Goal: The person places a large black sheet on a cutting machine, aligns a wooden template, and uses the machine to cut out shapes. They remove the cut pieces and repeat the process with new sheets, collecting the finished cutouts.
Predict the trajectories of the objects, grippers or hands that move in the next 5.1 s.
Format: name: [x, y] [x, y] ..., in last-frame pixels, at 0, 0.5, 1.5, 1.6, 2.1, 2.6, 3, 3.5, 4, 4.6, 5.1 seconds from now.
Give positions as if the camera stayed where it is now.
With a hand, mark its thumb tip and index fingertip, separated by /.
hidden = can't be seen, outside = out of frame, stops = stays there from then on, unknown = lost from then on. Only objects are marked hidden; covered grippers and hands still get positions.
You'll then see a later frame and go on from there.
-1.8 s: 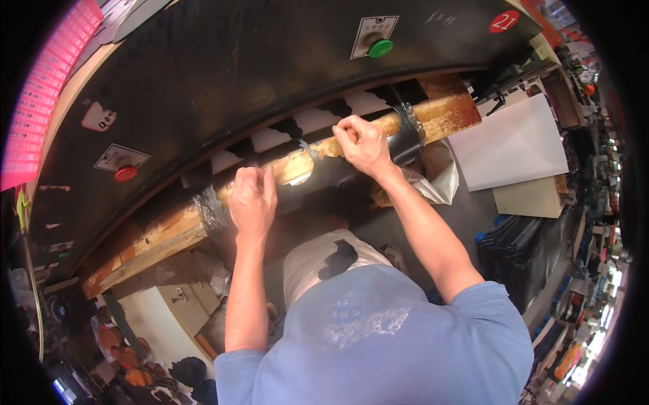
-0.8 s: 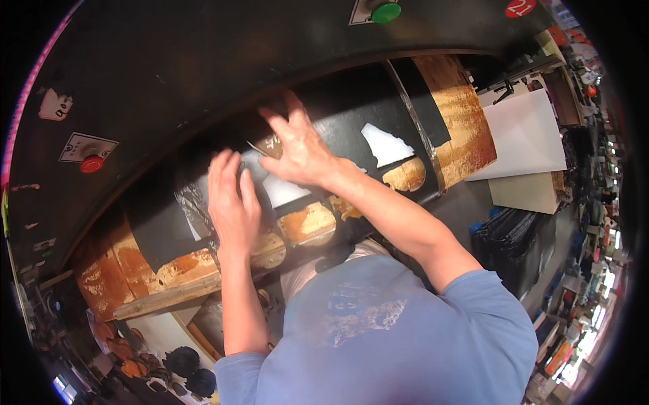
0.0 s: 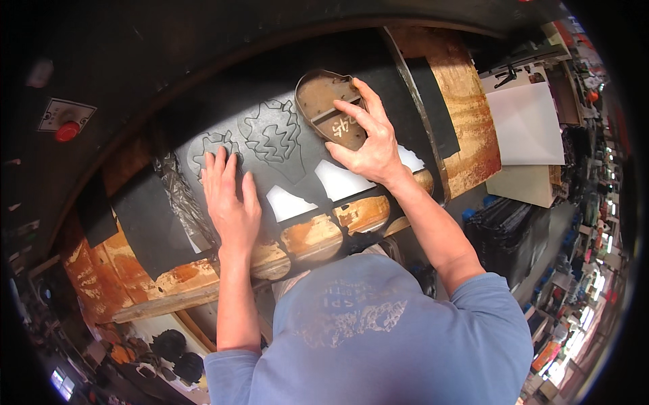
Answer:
brown sole-shaped cutting die: [332, 108] [337, 107] hidden hidden [334, 117] [314, 117] [377, 87] [376, 92] [406, 132] hidden hidden
large black rubber sheet: [299, 162] [294, 164] [317, 168] [320, 167] [292, 166] [290, 162] [311, 146] [311, 146] [293, 163] [344, 158] [321, 157]
worn wooden sliding board: [299, 187] [299, 186] [327, 186] [329, 186] [304, 188] [303, 183] [314, 174] [314, 174] [309, 192] [344, 193] [328, 202]
left hand: [245, 176]/[233, 155] [306, 242]/[307, 239] [330, 199]/[318, 199] [331, 198]/[319, 201] [315, 196]/[312, 192] [292, 232]/[298, 244] [265, 162]/[257, 135] [270, 203]/[271, 191] [307, 221]/[302, 223] [307, 204]/[296, 214] [307, 214]/[298, 225]
right hand: [334, 144]/[337, 103] [334, 136]/[349, 97] [379, 167]/[382, 162] [381, 166]/[383, 161] [348, 152]/[364, 113] [306, 155]/[321, 111] [362, 127]/[377, 88] [370, 127]/[388, 91] [420, 64]/[425, 63] [398, 159]/[398, 157] [394, 171]/[395, 168]

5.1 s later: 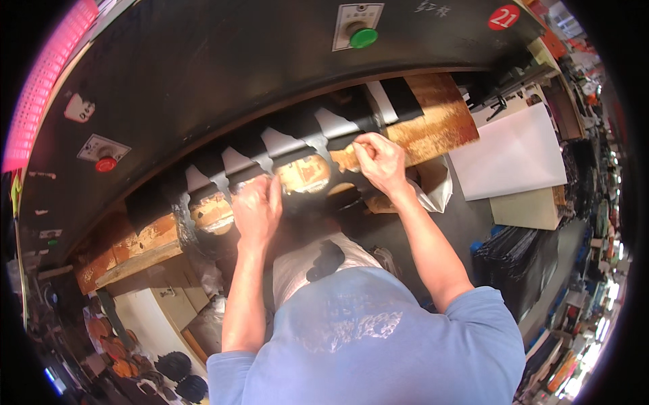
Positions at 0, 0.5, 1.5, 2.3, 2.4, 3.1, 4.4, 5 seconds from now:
brown sole-shaped cutting die: hidden [278, 119] [358, 126] stops
large black rubber sheet: [289, 132] [224, 171] [225, 173] [216, 169] [216, 170] [211, 181] stops
worn wooden sliding board: [292, 167] [225, 194] [217, 192] stops
bunch of black sole cutouts: [196, 179] [196, 179] [196, 179] [204, 188] [205, 188] [262, 130] [243, 159] [268, 151]
left hand: [273, 178]/[266, 190] [231, 225]/[228, 231] [179, 210]/[169, 202] [166, 192]/[176, 185] [167, 191]/[176, 183] [174, 197]/[173, 189] [190, 166]/[204, 158] [204, 186]/[199, 174]
right hand: [356, 144]/[357, 143] [276, 139]/[288, 104] [289, 130]/[297, 109] [183, 208]/[182, 173] [183, 205]/[182, 172] [229, 151]/[221, 140] [211, 178]/[217, 155] [237, 171]/[235, 149]

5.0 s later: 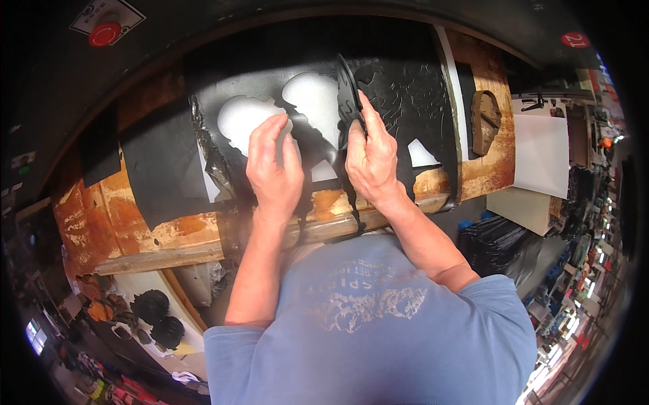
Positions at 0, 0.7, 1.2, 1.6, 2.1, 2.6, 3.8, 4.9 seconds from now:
large black rubber sheet: [330, 147] [330, 147] [330, 147] [330, 147] [314, 154] [333, 171] [365, 117] [365, 117]
bunch of black sole cutouts: [350, 96] [301, 105] [263, 127] [303, 97] [363, 124] [435, 119] [388, 119] [418, 114]
left hand: [287, 139]/[284, 119] [321, 118]/[321, 114] [263, 129]/[273, 114] [313, 118]/[312, 105] [307, 134]/[307, 135] [308, 130]/[312, 131] [349, 117]/[329, 113] [350, 126]/[344, 103]
right hand: [353, 131]/[358, 97] [330, 151]/[339, 100] [359, 96]/[353, 88] [315, 159]/[317, 153] [333, 165]/[327, 145] [405, 160]/[404, 161] [405, 136]/[411, 141] [416, 132]/[414, 120]

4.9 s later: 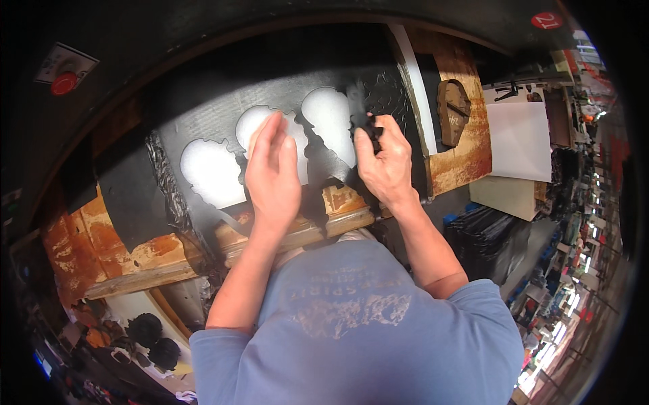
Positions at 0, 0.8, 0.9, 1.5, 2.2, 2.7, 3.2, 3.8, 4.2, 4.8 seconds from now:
bunch of black sole cutouts: [363, 116] [315, 126] [311, 128] [332, 129] [475, 121] [388, 104] [388, 100] [406, 98] [466, 98] [360, 126]
left hand: [289, 139]/[284, 118] [326, 138]/[330, 125] [315, 141]/[322, 125] [338, 153]/[339, 129] [329, 130]/[324, 119] [346, 114]/[345, 119] [342, 109]/[350, 112] [355, 126]/[351, 112] [363, 132]/[360, 114] [349, 131]/[344, 104]
right hand: [360, 136]/[359, 123] [357, 153]/[361, 124] [358, 144]/[359, 121] [333, 176]/[324, 157] [439, 145]/[436, 136] [388, 137]/[404, 136] [376, 131]/[401, 101] [413, 122]/[416, 105] [468, 113]/[459, 106] [361, 145]/[385, 93]

